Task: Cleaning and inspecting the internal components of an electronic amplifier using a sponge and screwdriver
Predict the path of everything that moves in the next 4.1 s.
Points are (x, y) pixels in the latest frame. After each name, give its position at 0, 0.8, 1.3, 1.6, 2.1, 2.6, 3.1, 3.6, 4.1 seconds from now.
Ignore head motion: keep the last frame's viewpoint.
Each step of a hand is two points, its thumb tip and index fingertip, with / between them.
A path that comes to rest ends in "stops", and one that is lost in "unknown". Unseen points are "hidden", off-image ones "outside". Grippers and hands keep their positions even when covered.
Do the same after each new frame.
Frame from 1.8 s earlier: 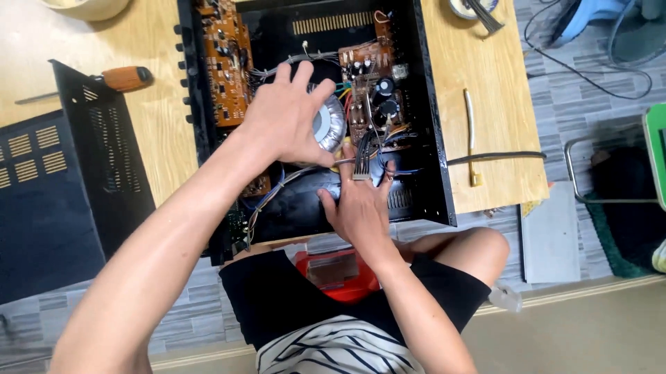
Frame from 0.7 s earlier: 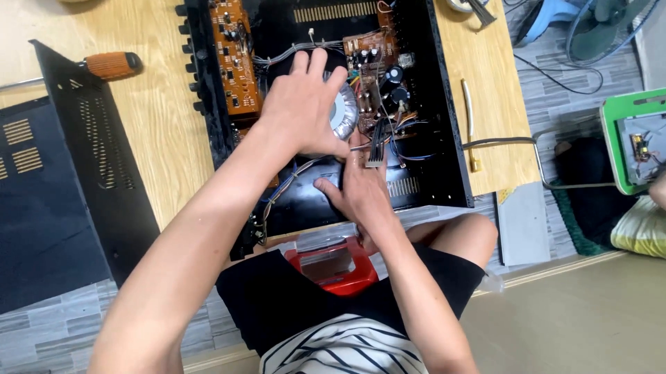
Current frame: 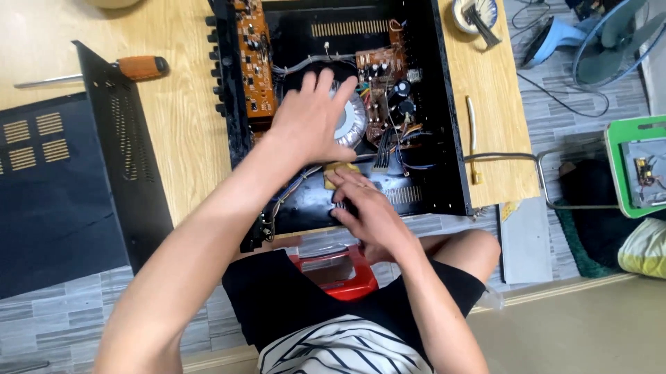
round yellow sponge: (337, 175) (383, 163) (298, 175) (338, 184) (404, 171) (312, 187) (293, 218) (355, 213) (413, 192)
left hand: (351, 156)/(348, 79) (252, 167)/(248, 118) (257, 171)/(254, 123) (260, 175)/(255, 129) (245, 178)/(226, 116) (246, 180)/(229, 116) (252, 174)/(236, 118) (258, 173)/(240, 119) (262, 174)/(242, 120)
right hand: (331, 210)/(335, 198) (392, 176)/(393, 174) (309, 197)/(303, 201) (345, 191)/(339, 186) (395, 183)/(397, 182) (303, 214)/(296, 192) (303, 233)/(307, 234) (370, 227)/(371, 225) (414, 218)/(423, 207)

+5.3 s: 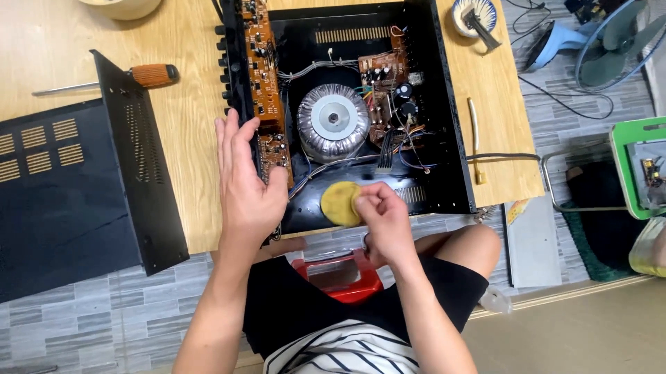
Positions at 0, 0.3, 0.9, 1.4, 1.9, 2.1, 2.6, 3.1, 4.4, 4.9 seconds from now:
round yellow sponge: (341, 204) (342, 188) (305, 199) (365, 200) (315, 188) (305, 198) (289, 212) (330, 210) (337, 181) (318, 211)
right hand: (359, 200)/(359, 194) (342, 211)/(340, 197) (299, 215)/(302, 194) (367, 205)/(362, 206) (303, 207)/(308, 184) (284, 229)/(286, 218) (284, 236)/(298, 237) (341, 226)/(341, 225) (327, 193)/(329, 179) (321, 228)/(319, 232)

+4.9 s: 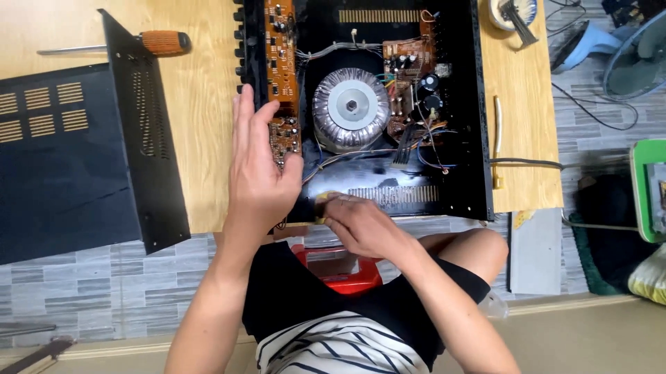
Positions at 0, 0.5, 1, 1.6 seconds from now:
round yellow sponge: (326, 203) (358, 210) (401, 212) (332, 179)
left hand: (288, 158)/(278, 104) (282, 158)/(274, 106) (374, 244)/(380, 218) (365, 209)/(341, 173)
right hand: (327, 220)/(324, 224) (364, 219)/(368, 226) (425, 204)/(419, 199) (456, 239)/(445, 226)

